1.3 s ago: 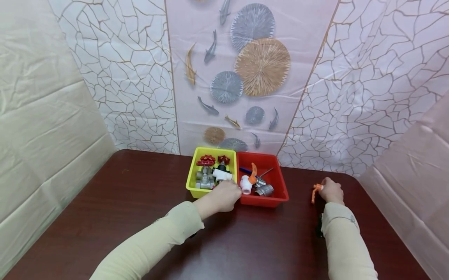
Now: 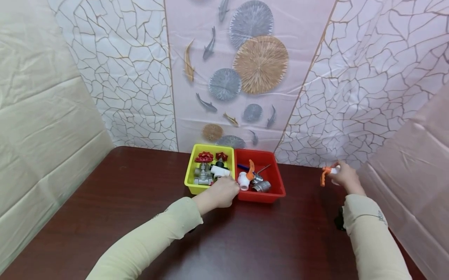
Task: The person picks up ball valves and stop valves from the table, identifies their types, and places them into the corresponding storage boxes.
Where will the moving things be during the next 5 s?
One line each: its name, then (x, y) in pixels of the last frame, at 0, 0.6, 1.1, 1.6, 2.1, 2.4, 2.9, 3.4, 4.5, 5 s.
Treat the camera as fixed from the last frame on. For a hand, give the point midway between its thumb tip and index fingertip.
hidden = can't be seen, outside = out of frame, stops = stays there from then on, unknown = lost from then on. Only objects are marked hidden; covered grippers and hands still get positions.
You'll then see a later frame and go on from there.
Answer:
white plastic ball valve with orange handle: (330, 172) (315, 165) (296, 168) (284, 169) (275, 169) (271, 168) (267, 165) (265, 163) (260, 167) (258, 169)
left hand: (238, 195) (236, 194) (243, 188) (241, 171) (241, 174) stops
right hand: (332, 171) (319, 164) (299, 165) (286, 166) (278, 166) (274, 166) (270, 163) (269, 161) (264, 165) (263, 165)

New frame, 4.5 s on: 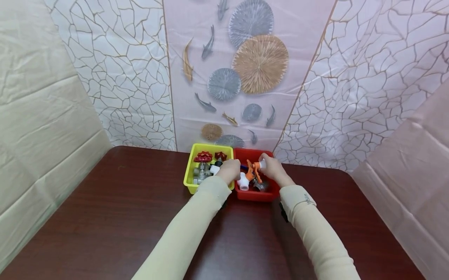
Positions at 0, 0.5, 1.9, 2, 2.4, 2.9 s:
right hand: (263, 165) (262, 164) (278, 161) (280, 162) (289, 159) (306, 158)

